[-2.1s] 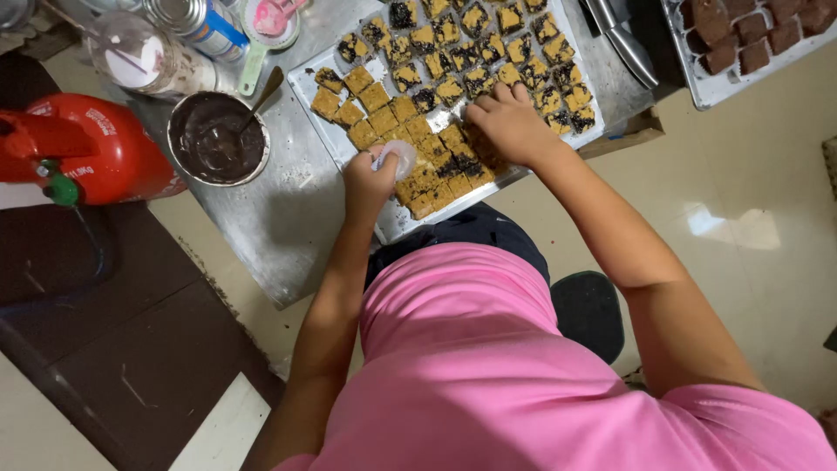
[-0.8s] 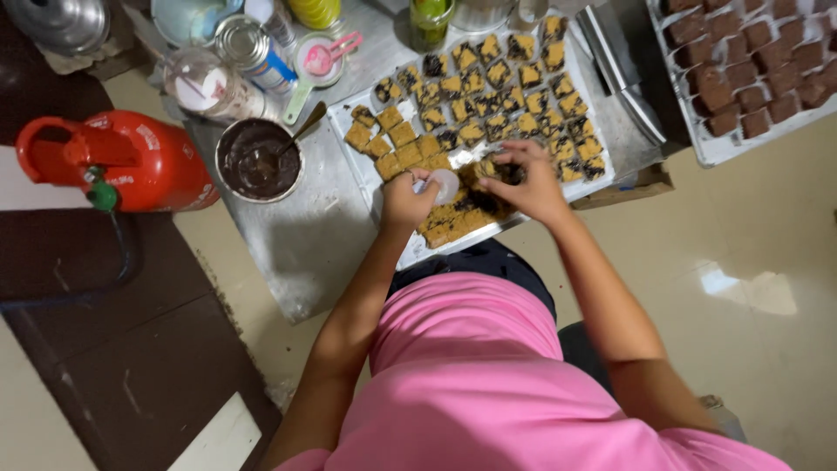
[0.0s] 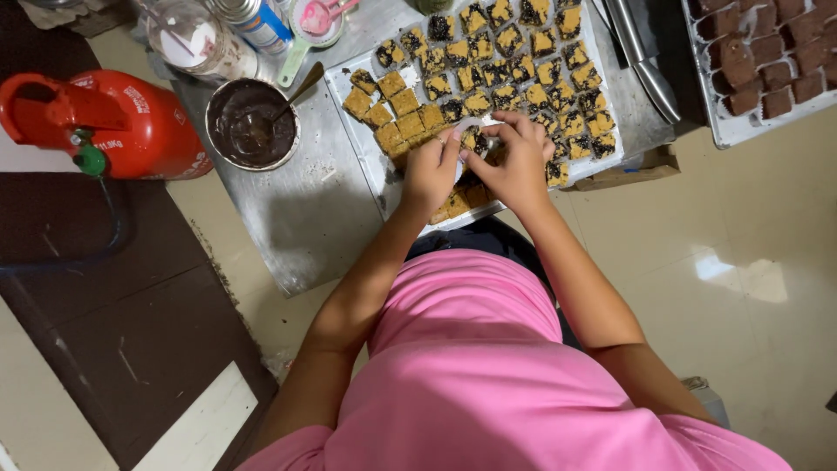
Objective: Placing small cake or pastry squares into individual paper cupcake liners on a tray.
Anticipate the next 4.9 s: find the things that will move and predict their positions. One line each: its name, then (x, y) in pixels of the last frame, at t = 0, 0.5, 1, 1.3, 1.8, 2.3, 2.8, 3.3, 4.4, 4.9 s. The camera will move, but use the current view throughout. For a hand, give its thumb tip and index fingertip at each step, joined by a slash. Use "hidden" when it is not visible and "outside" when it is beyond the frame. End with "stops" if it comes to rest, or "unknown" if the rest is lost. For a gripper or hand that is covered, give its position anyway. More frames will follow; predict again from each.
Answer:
stack of white paper liners: (458, 162) (445, 189) (420, 187) (418, 181) (426, 177) (429, 176) (430, 180) (429, 166) (405, 147) (395, 145)
yellow cake square with dark crumbs: (476, 141) (467, 158) (504, 125) (487, 121) hidden hidden hidden hidden hidden hidden
white paper liner: (468, 135) (464, 152) (499, 124) (484, 122) hidden hidden hidden hidden hidden hidden
yellow cake square with dark crumbs: hidden hidden hidden hidden hidden hidden (467, 168) (475, 159) (445, 165) (446, 162)
left hand: (457, 133)/(463, 128) (449, 157)/(457, 144) (420, 160)/(428, 151) (415, 152)/(425, 146) (422, 173)/(428, 150) (426, 171)/(438, 163) (427, 176)/(435, 157) (434, 158)/(430, 162) (403, 136)/(427, 119) (391, 144)/(416, 122)
right hand: (466, 159)/(486, 138) (453, 175)/(479, 134) (484, 134)/(502, 109) (480, 137)/(499, 114) (491, 147)/(480, 126) (468, 167)/(477, 155) (463, 186)/(477, 154) (474, 170)/(471, 160) (436, 178)/(454, 150) (440, 174)/(447, 149)

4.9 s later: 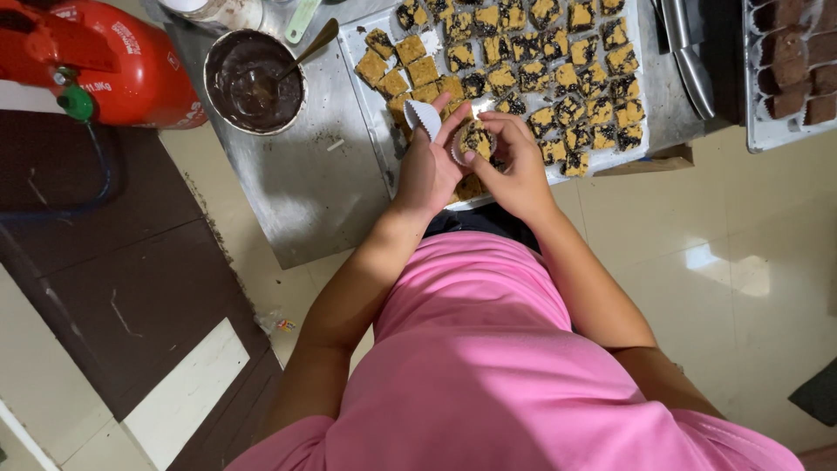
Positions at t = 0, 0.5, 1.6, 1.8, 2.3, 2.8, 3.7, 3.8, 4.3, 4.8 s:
stack of white paper liners: (422, 118) (424, 120) (448, 142) (436, 147) (436, 146) (436, 151) (470, 151) (470, 149) (463, 138) (462, 125)
yellow cake square with dark crumbs: (477, 141) (485, 151) (510, 127) (508, 119) (499, 119) (493, 118) hidden hidden hidden hidden
white paper liner: (469, 144) (476, 147) (504, 124) (501, 116) (494, 118) hidden hidden hidden hidden hidden
left hand: (420, 116)/(447, 94) (426, 113)/(452, 96) (440, 130)/(456, 115) (430, 145)/(444, 117) (431, 143)/(444, 118) (432, 146)/(445, 122) (467, 154)/(473, 147) (461, 150)/(465, 149) (473, 134)/(480, 116) (452, 107)/(468, 104)
right hand: (471, 155)/(483, 127) (481, 170)/(486, 136) (505, 150)/(514, 116) (504, 130)/(515, 99) (488, 123)/(512, 112) (503, 132)/(507, 104) (474, 150)/(487, 129) (474, 154)/(482, 130) (470, 144)/(468, 127) (472, 133)/(472, 108)

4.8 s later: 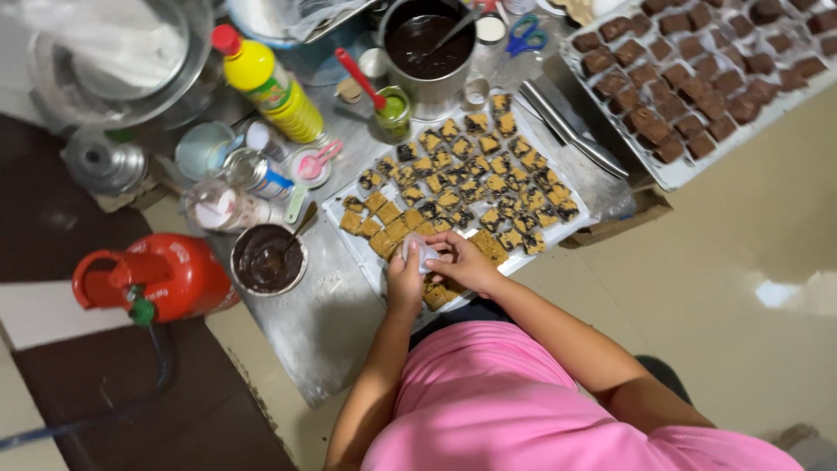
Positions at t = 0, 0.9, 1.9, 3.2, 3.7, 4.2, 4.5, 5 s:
stack of white paper liners: (421, 255) (383, 298) (403, 287) (413, 280) (410, 281) (407, 280) (414, 288) (426, 299)
yellow cake square with dark crumbs: hidden hidden hidden hidden (473, 284) (418, 280) (426, 273) (429, 266)
left hand: (410, 244)/(424, 238) (374, 290)/(373, 286) (400, 283)/(396, 281) (406, 278)/(405, 273) (402, 280)/(404, 276) (411, 275)/(419, 272) (408, 269)/(416, 266) (411, 265)/(433, 275)
right hand: (428, 260)/(425, 241) (377, 286)/(376, 276) (470, 280)/(464, 262) (480, 270)/(473, 260) (474, 300)/(467, 272) (419, 294)/(422, 279) (416, 285)/(430, 267) (417, 285)/(429, 253)

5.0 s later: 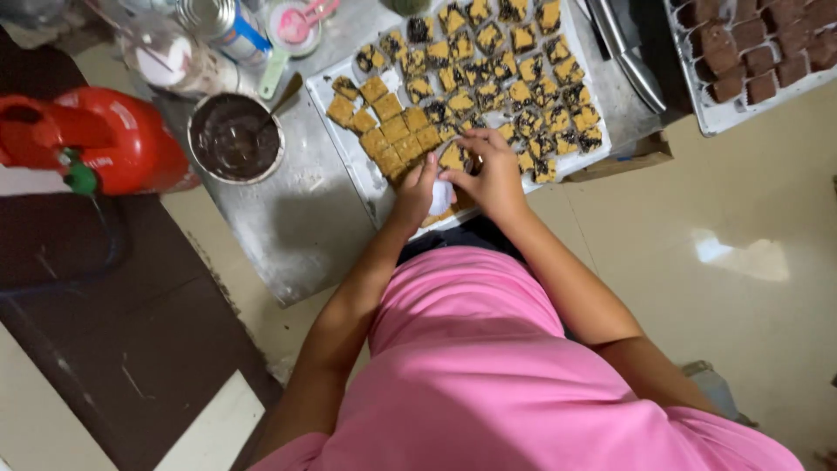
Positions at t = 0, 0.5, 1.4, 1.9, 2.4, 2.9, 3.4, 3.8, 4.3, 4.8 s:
stack of white paper liners: (441, 196) (434, 195) (424, 196) (416, 195) (420, 180) (417, 168) (451, 203) (420, 186) (369, 157) (378, 157)
yellow cake square with dark crumbs: (452, 157) (445, 161) (512, 143) (491, 159) hidden hidden hidden hidden hidden hidden
white paper liner: (449, 153) (443, 157) (505, 143) (485, 161) hidden hidden hidden hidden hidden hidden
yellow cake square with dark crumbs: hidden hidden hidden hidden hidden hidden hidden (467, 170) (449, 178) (468, 181)
white paper liner: hidden hidden hidden hidden hidden hidden hidden (410, 232) (395, 191) (404, 182)
left hand: (429, 156)/(451, 169) (421, 158)/(438, 150) (420, 165)/(438, 161) (411, 164)/(429, 162) (420, 183)/(424, 156) (416, 160)/(421, 158) (455, 215)/(454, 220) (417, 190)/(438, 198) (378, 161)/(393, 153) (380, 165)/(405, 156)
right hand: (441, 177)/(458, 141) (444, 191)/(450, 132) (520, 155)/(521, 123) (495, 156)/(482, 144) (483, 170)/(472, 145) (474, 174)/(467, 158) (476, 174)/(469, 152) (472, 176)/(462, 155) (448, 201)/(448, 180) (445, 198)/(450, 170)

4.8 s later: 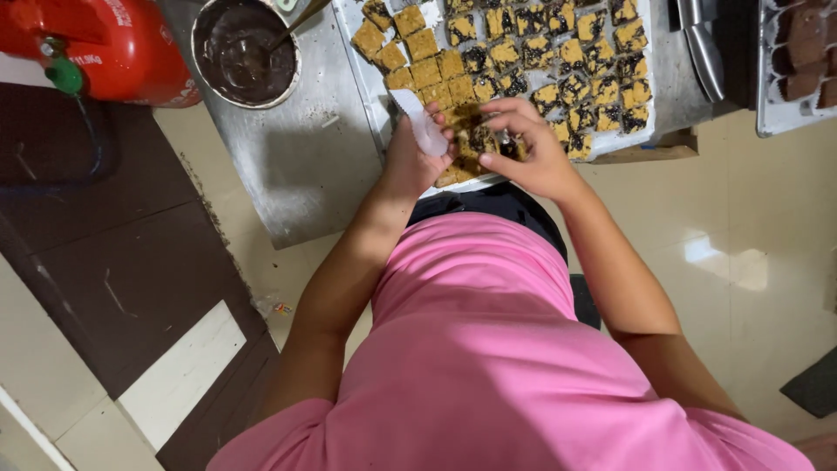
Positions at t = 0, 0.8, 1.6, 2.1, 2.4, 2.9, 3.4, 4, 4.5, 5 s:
stack of white paper liners: (407, 103) (422, 106) (431, 97) (439, 95) (436, 93) (445, 94) (443, 97) (445, 99) (438, 97) (410, 97)
yellow cake square with dark crumbs: (507, 144) (476, 125) (468, 137) (481, 121) (468, 127) (468, 149) (468, 138) (469, 134) (508, 108) (503, 113)
white paper liner: (430, 136) (448, 147) (459, 137) (462, 133) (458, 131) (463, 137) (464, 137) (463, 136) (498, 101) (493, 109)
left hand: (408, 113)/(436, 107) (440, 117)/(466, 115) (439, 110)/(462, 107) (443, 104)/(467, 107) (443, 106)/(465, 106) (448, 102)/(477, 107) (451, 109)/(477, 104) (446, 110)/(470, 121) (433, 100)/(464, 102) (410, 98)/(441, 101)
right hand: (480, 160)/(490, 129) (469, 149)/(482, 110) (478, 149)/(465, 118) (474, 141)/(487, 109) (464, 148)/(476, 109) (478, 170)/(465, 135) (490, 151)/(466, 121) (488, 144)/(474, 109) (490, 129)/(507, 75) (486, 119)/(508, 90)

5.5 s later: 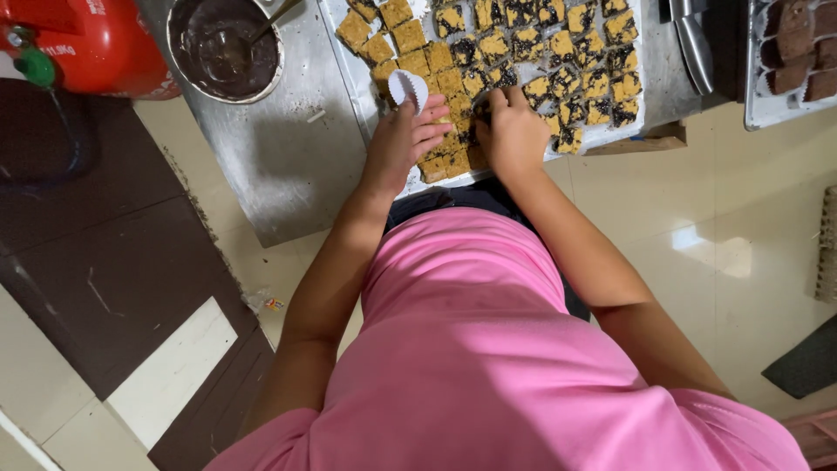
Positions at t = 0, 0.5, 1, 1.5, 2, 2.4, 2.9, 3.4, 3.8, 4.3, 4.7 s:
stack of white paper liners: (407, 89) (411, 90) (434, 123) (449, 125) (455, 135) (444, 139) (440, 143) (453, 134) (463, 125) (449, 117) (457, 116)
yellow cake square with dark crumbs: hidden hidden hidden hidden hidden hidden hidden hidden (540, 124) (508, 123) (503, 118)
left hand: (408, 94)/(440, 97) (411, 95)/(441, 101) (430, 132)/(444, 102) (443, 132)/(456, 106) (457, 131)/(464, 115) (448, 140)/(456, 124) (449, 141)/(455, 127) (448, 136)/(452, 124) (466, 116)/(464, 110) (470, 116)/(469, 113) (473, 112)/(479, 110)
right hand: (478, 122)/(493, 100) (488, 124)/(492, 94) (511, 164)/(505, 142) (524, 159)/(531, 124) (522, 164)/(540, 134) (534, 152)/(530, 138) (523, 156)/(531, 145) (546, 140)/(545, 114) (566, 112)/(544, 103) (523, 125)/(509, 107) (524, 113)/(510, 104)

